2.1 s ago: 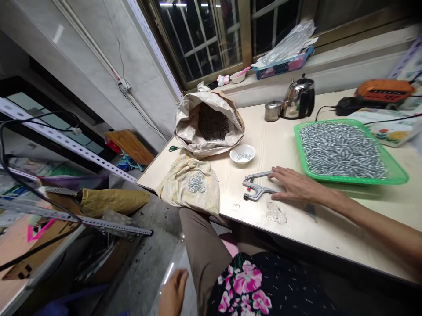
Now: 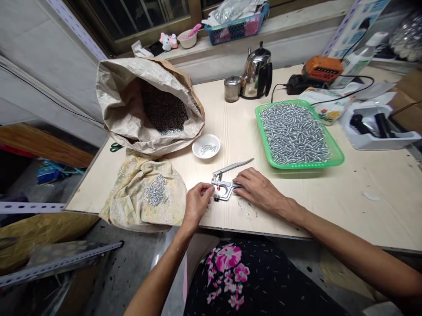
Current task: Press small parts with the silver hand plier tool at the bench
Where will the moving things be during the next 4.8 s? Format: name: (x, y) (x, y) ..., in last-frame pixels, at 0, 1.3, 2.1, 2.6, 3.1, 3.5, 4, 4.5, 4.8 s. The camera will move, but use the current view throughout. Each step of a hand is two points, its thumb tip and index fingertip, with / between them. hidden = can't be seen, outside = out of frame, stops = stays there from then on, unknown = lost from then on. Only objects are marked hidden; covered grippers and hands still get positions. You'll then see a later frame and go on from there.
small silver metal pin: (214, 186) (219, 188) (220, 195) (219, 197) (212, 191) (220, 194) (222, 195) (220, 198) (221, 199)
left hand: (215, 187)/(214, 190) (221, 187)/(217, 192) (223, 202)/(227, 200) (222, 205)/(226, 204) (212, 191)/(212, 193) (218, 195)/(219, 196) (221, 196)/(221, 198) (223, 198)/(222, 202) (221, 198)/(221, 203)
right hand: (235, 190)/(233, 185) (236, 185)/(236, 186) (238, 165)/(235, 167) (233, 162)/(230, 163) (244, 185)/(241, 190) (247, 187)/(242, 189) (248, 188)/(242, 191) (244, 187)/(242, 192) (242, 192)/(234, 166)

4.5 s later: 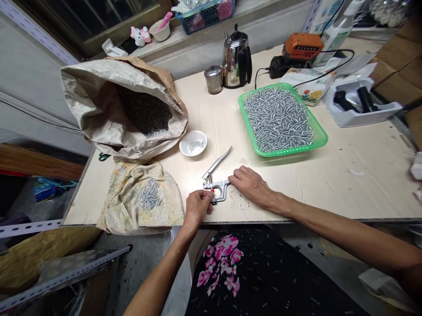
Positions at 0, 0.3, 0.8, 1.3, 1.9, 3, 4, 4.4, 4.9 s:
silver hand plier tool: (220, 183) (220, 182) (220, 182) (224, 179) (234, 178) (221, 183) (228, 176) (226, 179) (224, 173)
small silver metal pin: hidden hidden hidden hidden hidden hidden (162, 197) (197, 185) (193, 188)
left hand: (214, 193)/(214, 197) (213, 193)/(213, 198) (213, 193)/(214, 198) (224, 189)/(220, 176) (235, 186)/(235, 174) (161, 207)/(163, 206) (161, 203)/(165, 196) (197, 187)/(200, 186) (195, 187)/(193, 185)
right hand: (234, 180)/(233, 184) (233, 184)/(222, 160) (231, 184)/(228, 166) (234, 183)/(233, 174) (242, 182)/(241, 176) (228, 190)/(221, 184) (236, 179)/(232, 178) (234, 179)/(230, 179) (222, 176)/(218, 174)

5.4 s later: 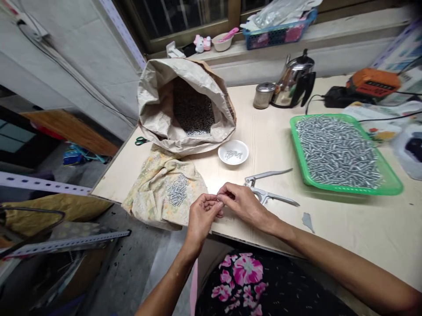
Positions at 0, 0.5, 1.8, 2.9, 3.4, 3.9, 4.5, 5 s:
silver hand plier tool: (264, 191) (264, 191) (259, 189) (249, 196) stops
small silver metal pin: hidden hidden (239, 193) (242, 204) (241, 203) stops
left hand: (225, 201)/(218, 199) (184, 200)/(179, 197) (242, 196)/(239, 194) (251, 205)/(241, 206) (245, 205)/(239, 207) (249, 202)/(240, 201) (244, 202)/(242, 203) (248, 203)/(241, 204)
right hand: (219, 196)/(219, 199) (194, 192)/(189, 187) (275, 196)/(274, 197) (270, 203)/(267, 206) (266, 201)/(266, 204) (272, 202)/(269, 206) (271, 200)/(267, 204) (270, 201)/(266, 204)

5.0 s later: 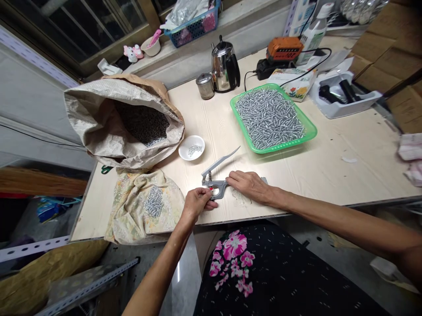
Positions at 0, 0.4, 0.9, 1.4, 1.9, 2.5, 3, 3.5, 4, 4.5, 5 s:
left hand: (216, 191)/(212, 194) (216, 189)/(213, 193) (217, 190)/(214, 191) (216, 190)/(214, 192) (218, 188)/(213, 192) (218, 189)/(213, 193) (216, 189)/(213, 193) (217, 192)/(213, 197) (209, 188)/(208, 195) (224, 200)/(223, 170) (219, 193)/(219, 179)
right hand: (233, 181)/(232, 185) (232, 179)/(232, 182) (233, 178)/(232, 181) (233, 179)/(234, 183) (228, 180)/(230, 176) (227, 183)/(223, 160) (228, 182)/(222, 163) (232, 190)/(226, 162) (231, 186)/(228, 166) (229, 186)/(220, 168) (230, 185)/(218, 172)

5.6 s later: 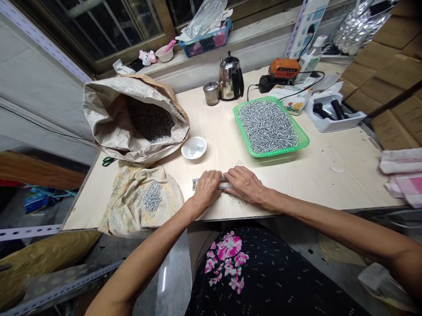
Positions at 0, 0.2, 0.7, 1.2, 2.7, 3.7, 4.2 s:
silver hand plier tool: (224, 183) (215, 185) (212, 184) (221, 185) (218, 189) (219, 188) (219, 185)
small silver metal pin: hidden hidden (203, 191) (191, 185) hidden hidden hidden
small silver metal pin: hidden hidden hidden hidden hidden (195, 189) (204, 194)
left hand: (219, 190)/(221, 177) (208, 182)/(204, 164) (204, 190)/(201, 193) (190, 184)/(189, 191) (159, 187)/(161, 188) (195, 193)/(198, 193) (206, 191)/(204, 195)
right hand: (225, 187)/(228, 180) (227, 195)/(226, 171) (217, 187)/(220, 189) (227, 187)/(230, 189) (226, 191)/(226, 192) (225, 192)/(223, 189) (226, 187)/(229, 190)

